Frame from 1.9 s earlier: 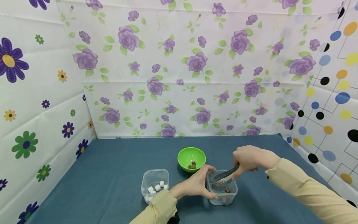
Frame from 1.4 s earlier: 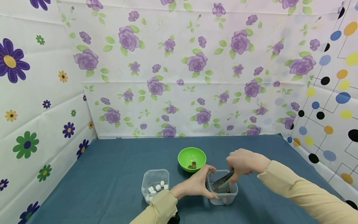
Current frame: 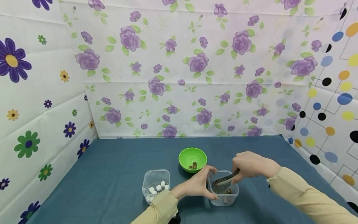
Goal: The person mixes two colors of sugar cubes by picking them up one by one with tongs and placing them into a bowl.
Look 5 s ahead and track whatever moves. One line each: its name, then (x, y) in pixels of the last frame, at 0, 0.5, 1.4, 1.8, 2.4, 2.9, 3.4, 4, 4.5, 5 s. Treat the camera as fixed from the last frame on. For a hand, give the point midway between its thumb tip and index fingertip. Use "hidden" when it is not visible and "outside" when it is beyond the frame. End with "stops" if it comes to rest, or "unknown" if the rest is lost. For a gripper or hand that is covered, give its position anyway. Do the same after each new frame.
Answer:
metal tongs: (227, 179) (231, 176) (238, 159) (235, 153) (222, 148) (214, 152) (214, 152) (225, 150) (233, 159) (233, 169)
brown sugar cube: hidden (216, 184) (222, 162) (219, 155) (208, 150) (201, 155) (192, 163) hidden hidden hidden
right hand: (233, 179) (238, 178) (246, 163) (241, 158) (229, 152) (220, 155) (221, 155) (233, 153) (241, 162) (242, 170)

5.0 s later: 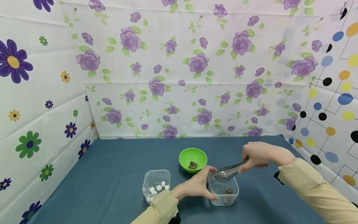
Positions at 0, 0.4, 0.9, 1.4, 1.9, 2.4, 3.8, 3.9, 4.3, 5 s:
metal tongs: (233, 169) (230, 174) (229, 179) (229, 181) (229, 181) (227, 176) (238, 157) (237, 156) (232, 153) (217, 152)
brown sugar cube: hidden hidden hidden hidden hidden hidden (222, 161) (221, 159) (218, 156) (205, 157)
right hand: (242, 170) (239, 174) (235, 177) (234, 179) (233, 180) (233, 175) (247, 160) (246, 158) (240, 155) (224, 154)

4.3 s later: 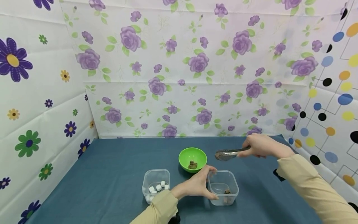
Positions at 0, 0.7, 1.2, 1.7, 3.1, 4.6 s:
metal tongs: (232, 152) (217, 152) (215, 151) (222, 150) (230, 175) (229, 178)
brown sugar cube: (218, 156) (205, 156) (196, 164) stops
right hand: (240, 155) (224, 154) (222, 154) (227, 154) (237, 174) (233, 174)

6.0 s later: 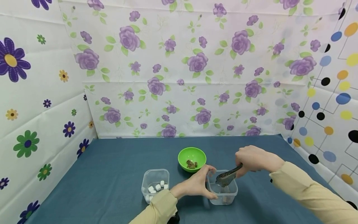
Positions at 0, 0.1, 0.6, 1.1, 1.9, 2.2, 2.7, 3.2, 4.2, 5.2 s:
metal tongs: (230, 174) (230, 174) (233, 171) (234, 157) (214, 150) (211, 152) (213, 151) (223, 151) (229, 174) (228, 182)
brown sugar cube: (220, 184) (220, 183) (220, 179) (219, 163) (202, 154) (199, 157) hidden hidden hidden hidden
brown sugar cube: hidden hidden hidden hidden hidden hidden hidden (225, 200) (225, 200) (220, 193)
right hand: (238, 174) (238, 174) (241, 171) (241, 159) (222, 152) (217, 154) (220, 154) (231, 154) (238, 172) (232, 180)

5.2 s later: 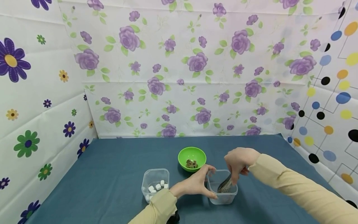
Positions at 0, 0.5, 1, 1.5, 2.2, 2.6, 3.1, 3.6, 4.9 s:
metal tongs: (228, 182) (225, 180) (227, 176) (229, 173) (235, 163) (233, 154) (221, 151) (212, 151) (232, 151)
brown sugar cube: (220, 193) (218, 190) (216, 185) (216, 180) (219, 168) (218, 159) (208, 155) (199, 155) hidden
right hand: (232, 180) (231, 178) (234, 175) (237, 173) (242, 165) (240, 157) (227, 154) (218, 154) (236, 154)

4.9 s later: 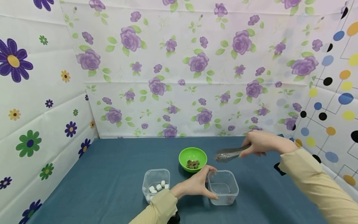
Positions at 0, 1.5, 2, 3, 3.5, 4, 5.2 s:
metal tongs: (233, 152) (231, 179) (230, 182) (232, 174) (235, 164) (228, 152) (213, 152)
brown sugar cube: hidden hidden hidden (220, 184) (221, 172) (214, 157) (197, 162)
right hand: (237, 155) (236, 177) (234, 179) (239, 173) (244, 166) (234, 155) (217, 155)

